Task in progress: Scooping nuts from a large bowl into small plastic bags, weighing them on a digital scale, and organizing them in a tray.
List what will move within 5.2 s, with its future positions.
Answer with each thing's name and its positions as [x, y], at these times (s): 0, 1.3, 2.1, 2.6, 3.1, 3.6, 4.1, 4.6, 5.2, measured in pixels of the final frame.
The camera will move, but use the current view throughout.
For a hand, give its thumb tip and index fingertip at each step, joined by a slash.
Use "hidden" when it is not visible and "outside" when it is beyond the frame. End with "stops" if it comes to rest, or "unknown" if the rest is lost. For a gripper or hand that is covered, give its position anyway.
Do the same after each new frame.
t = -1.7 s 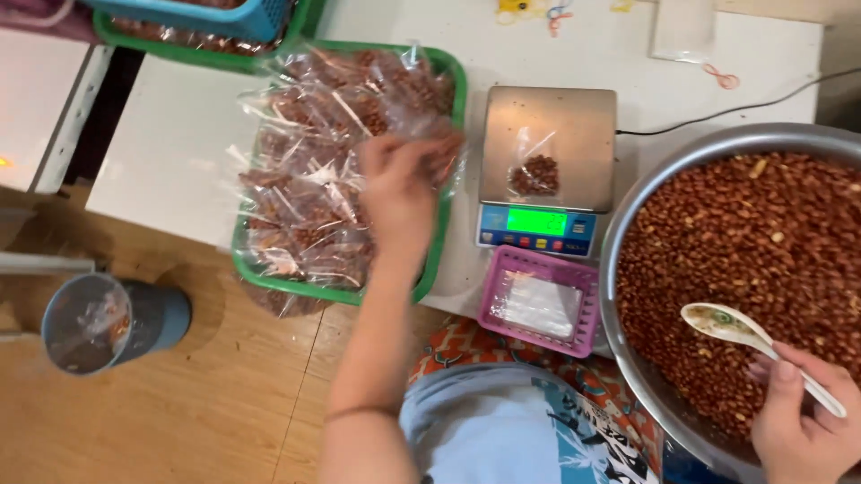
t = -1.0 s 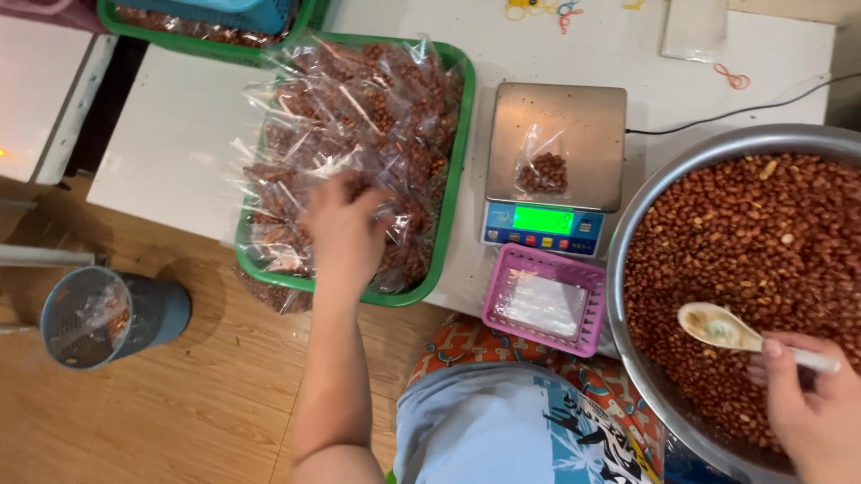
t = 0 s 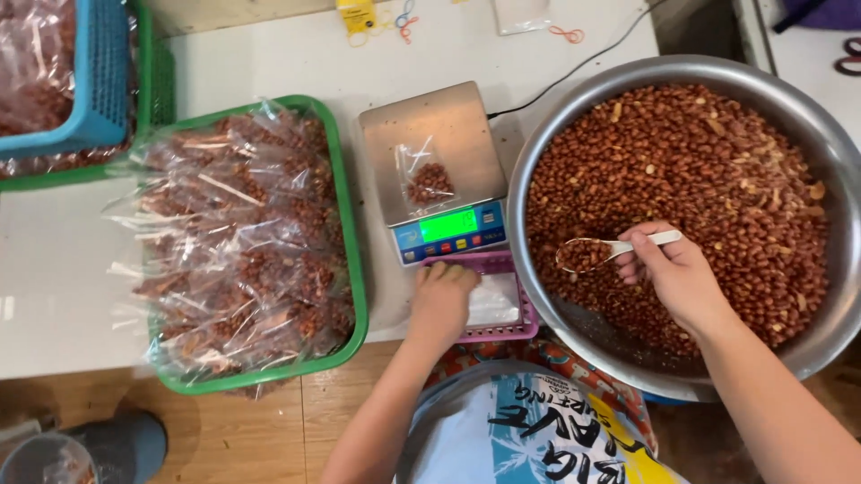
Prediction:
white soup spoon: [609, 250] [743, 237] [591, 277] [592, 276] [616, 286] [587, 250] [638, 257] [673, 264] [723, 261]
small clear bag of peanuts: [426, 177] [426, 177] [154, 249] [181, 340] hidden hidden hidden hidden hidden
small clear bag of peanuts: hidden [566, 213] [429, 186] stops
small clear bag of peanuts: hidden hidden hidden hidden hidden hidden [498, 259] [600, 276] [615, 276]
left hand: [460, 288]/[476, 282] [577, 219]/[583, 223] [160, 300]/[164, 264] [179, 347]/[146, 340] [311, 330]/[321, 308] [483, 279]/[478, 277] [503, 267]/[509, 264] [595, 283]/[605, 268] [607, 282]/[598, 278]
right hand: [637, 235]/[622, 243] [779, 268]/[758, 259] [604, 276]/[601, 269] [605, 268]/[605, 269] [611, 271]/[639, 294] [603, 236]/[592, 239] [676, 244]/[655, 251] [708, 264]/[687, 259] [772, 252]/[744, 256]

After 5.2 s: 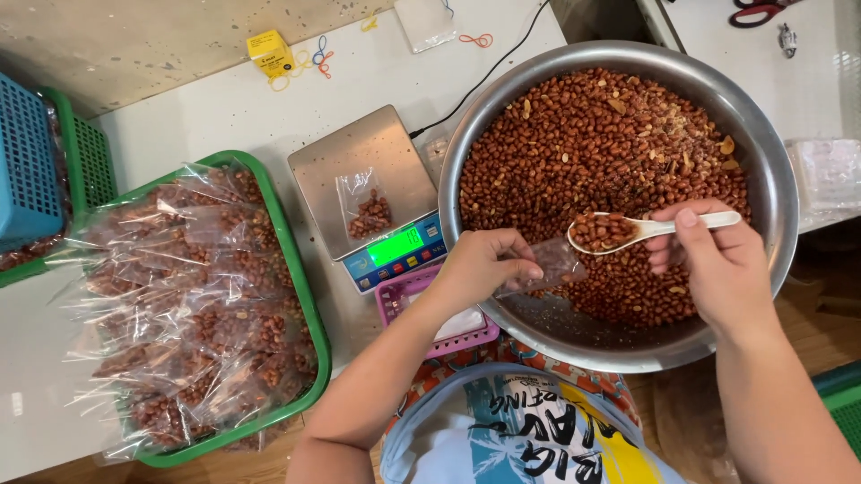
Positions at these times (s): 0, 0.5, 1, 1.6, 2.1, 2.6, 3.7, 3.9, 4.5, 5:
white soup spoon: [643, 230] [590, 258] [620, 238] [533, 274] [557, 274] [641, 239] [534, 275] [532, 277] [590, 267] [640, 250]
small clear bag of peanuts: [366, 210] [366, 210] [366, 210] [333, 163] [428, 212] [533, 276] [370, 219] stops
small clear bag of peanuts: [552, 263] [561, 265] [363, 189] [363, 210] [363, 210] [363, 210] [350, 164] [331, 129] [476, 227] [557, 277]
left hand: [540, 272]/[531, 270] [568, 292]/[572, 247] [344, 178]/[362, 184] [311, 161]/[320, 157] [448, 235]/[412, 184] [534, 308]/[538, 241] [331, 152]/[294, 125] [322, 139]/[333, 135] [490, 253]/[476, 199] [559, 316]/[559, 251]
right hand: [682, 213]/[661, 221] [611, 278]/[592, 267] [649, 251]/[643, 241] [551, 264]/[542, 265] [578, 260]/[569, 265] [683, 247]/[672, 236] [548, 274]/[546, 269] [548, 269]/[541, 270] [620, 264]/[604, 259] [661, 288]/[653, 270]

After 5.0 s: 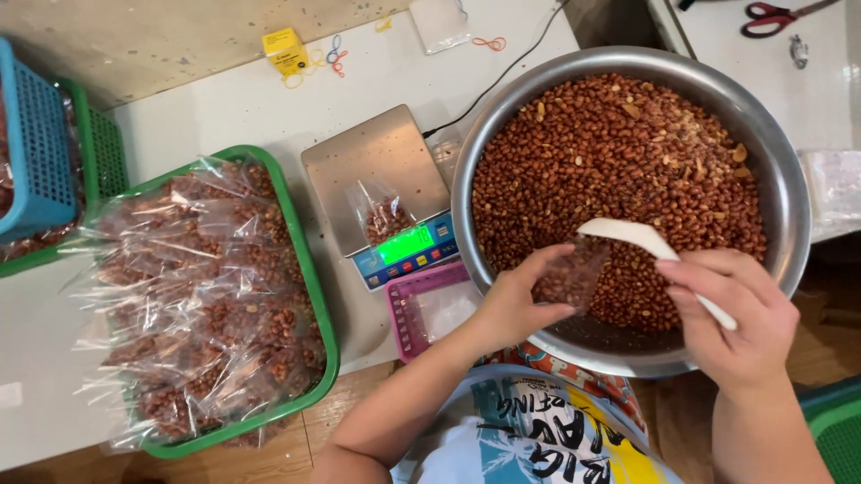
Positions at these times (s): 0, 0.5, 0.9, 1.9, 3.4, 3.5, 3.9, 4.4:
white soup spoon: [657, 247] [618, 259] [542, 277] [650, 235] hidden hidden hidden [574, 213]
small clear bag of peanuts: [383, 215] [383, 215] [330, 158] [544, 271] [390, 196] stops
small clear bag of peanuts: [570, 274] [376, 194] [371, 200] [371, 200] [166, 404] [176, 397] [163, 412] hidden
left hand: [571, 313]/[572, 248] [363, 189]/[377, 198] [328, 168]/[299, 136] [548, 307]/[541, 230] [188, 410]/[154, 406] [191, 398]/[154, 395] [195, 404]/[166, 405] [240, 427]/[237, 414]
right hand: [677, 285]/[669, 268] [639, 281]/[632, 269] [553, 280]/[546, 271] [690, 257]/[674, 241] unknown

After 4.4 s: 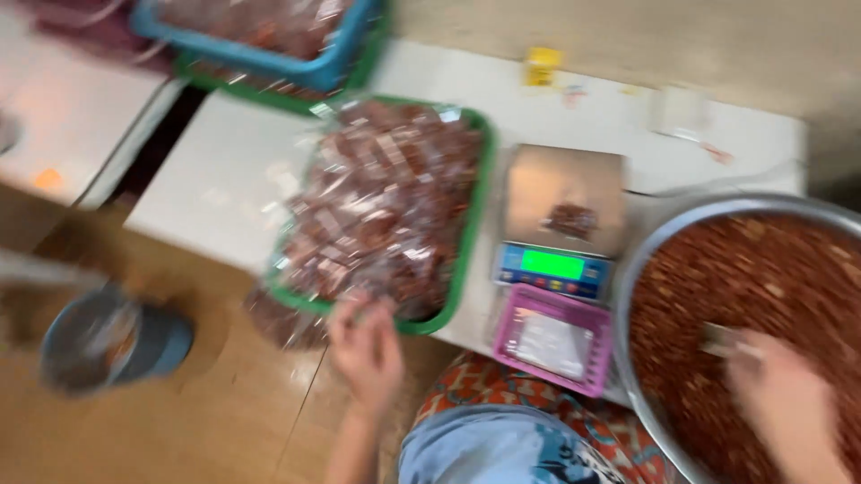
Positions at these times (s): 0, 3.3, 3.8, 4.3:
white soup spoon: [727, 343] [702, 402] stops

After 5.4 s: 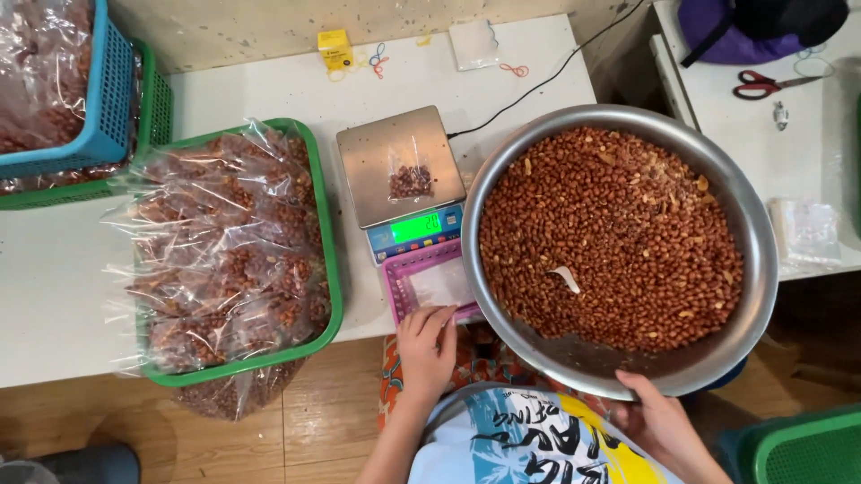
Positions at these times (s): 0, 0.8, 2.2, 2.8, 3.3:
left hand: [451, 320]/[455, 308] [442, 296]/[448, 285] [434, 288]/[439, 279] [434, 286]/[434, 272] [431, 284]/[429, 270]
right hand: [619, 373]/[619, 382] [622, 370]/[614, 370] [624, 375]/[636, 366] [639, 362]/[640, 372] [649, 412]/[640, 419]

